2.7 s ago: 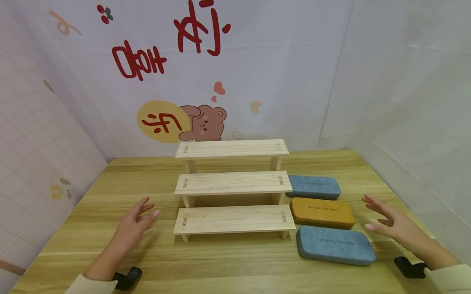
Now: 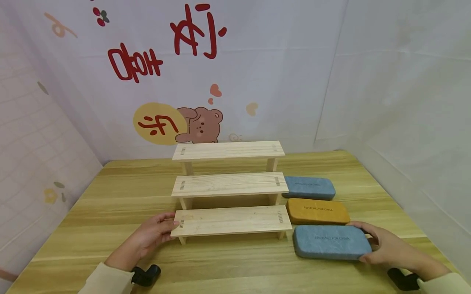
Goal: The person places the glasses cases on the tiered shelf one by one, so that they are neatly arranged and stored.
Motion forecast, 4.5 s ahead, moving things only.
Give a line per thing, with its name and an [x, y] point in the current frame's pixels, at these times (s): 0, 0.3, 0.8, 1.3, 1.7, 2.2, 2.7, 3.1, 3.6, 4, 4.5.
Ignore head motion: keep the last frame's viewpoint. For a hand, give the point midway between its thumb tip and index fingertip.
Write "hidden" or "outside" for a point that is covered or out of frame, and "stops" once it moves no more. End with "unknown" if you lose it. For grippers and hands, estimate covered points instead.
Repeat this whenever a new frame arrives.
blue glasses case: [333, 243] [337, 240] [348, 232] [349, 214] [333, 195] [307, 170] [280, 154] [262, 146] [250, 144] [240, 142] [236, 143]
right hand: [355, 242] [361, 237] [374, 229] [375, 214] [359, 195] [329, 170] [303, 151] [284, 143] unknown

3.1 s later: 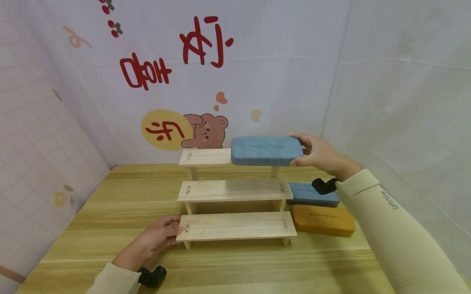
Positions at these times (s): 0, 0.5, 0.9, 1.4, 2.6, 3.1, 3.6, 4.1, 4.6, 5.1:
blue glasses case: [267, 151] [255, 149] [245, 147] [242, 148] stops

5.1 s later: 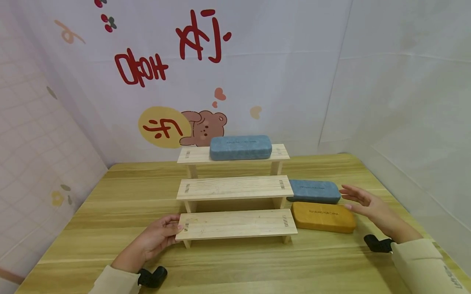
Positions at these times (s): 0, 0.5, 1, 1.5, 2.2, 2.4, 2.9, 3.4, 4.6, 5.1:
yellow glasses case: [324, 217] [324, 217] [324, 217] [324, 216] [325, 215] [325, 214] [330, 210] [337, 198] [306, 181] [283, 179]
right hand: [346, 196] [347, 205] [345, 212] [342, 217] [342, 217] [342, 214] [349, 210] [357, 200] [326, 183] [304, 179]

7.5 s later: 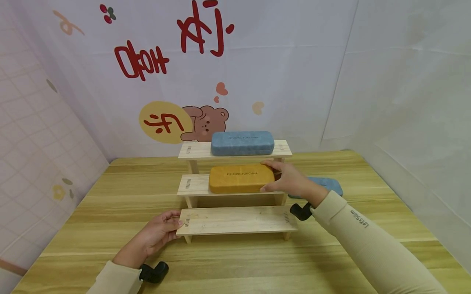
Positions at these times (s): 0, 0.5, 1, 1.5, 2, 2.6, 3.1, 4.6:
right hand: [261, 176] [261, 176] [265, 176] [292, 176] [317, 170] [332, 170] [333, 176] [330, 189]

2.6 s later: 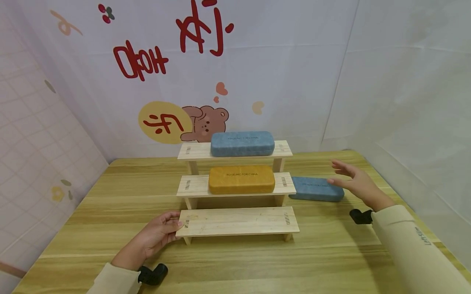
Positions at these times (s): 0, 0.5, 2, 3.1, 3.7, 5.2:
blue glasses case: [317, 189] [317, 189] [317, 189] [321, 184] [332, 181] [309, 206]
right hand: [333, 171] [334, 177] [331, 190] [337, 184] [352, 182] [331, 207]

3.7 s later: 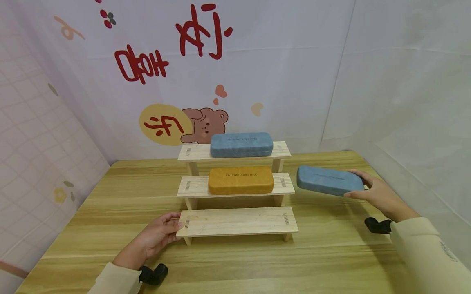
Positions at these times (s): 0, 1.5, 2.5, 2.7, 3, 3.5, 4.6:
blue glasses case: [330, 181] [307, 206] [262, 216] [255, 216] [248, 218] [244, 217] [243, 217]
right hand: [349, 182] [328, 206] [280, 216] [274, 217] [266, 217] [260, 217] [260, 215]

